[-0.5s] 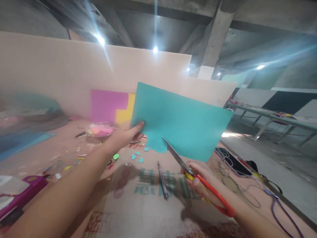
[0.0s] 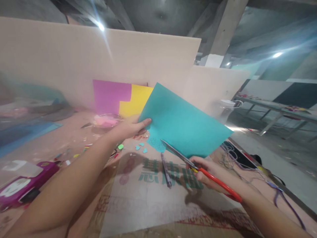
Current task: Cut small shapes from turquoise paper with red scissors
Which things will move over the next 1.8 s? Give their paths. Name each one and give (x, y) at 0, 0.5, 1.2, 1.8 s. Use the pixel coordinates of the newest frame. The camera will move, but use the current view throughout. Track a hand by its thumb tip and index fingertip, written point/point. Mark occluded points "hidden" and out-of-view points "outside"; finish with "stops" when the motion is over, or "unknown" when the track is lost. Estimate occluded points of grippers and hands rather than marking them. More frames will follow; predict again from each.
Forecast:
turquoise paper sheet: (182, 122) (181, 127) (184, 132) hidden
left hand: (154, 121)/(145, 127) (155, 124)/(147, 129) (162, 129)/(152, 132) unknown
right hand: (195, 176)/(187, 173) (190, 177)/(187, 176) (186, 177)/(185, 175) (187, 178)/(183, 175)

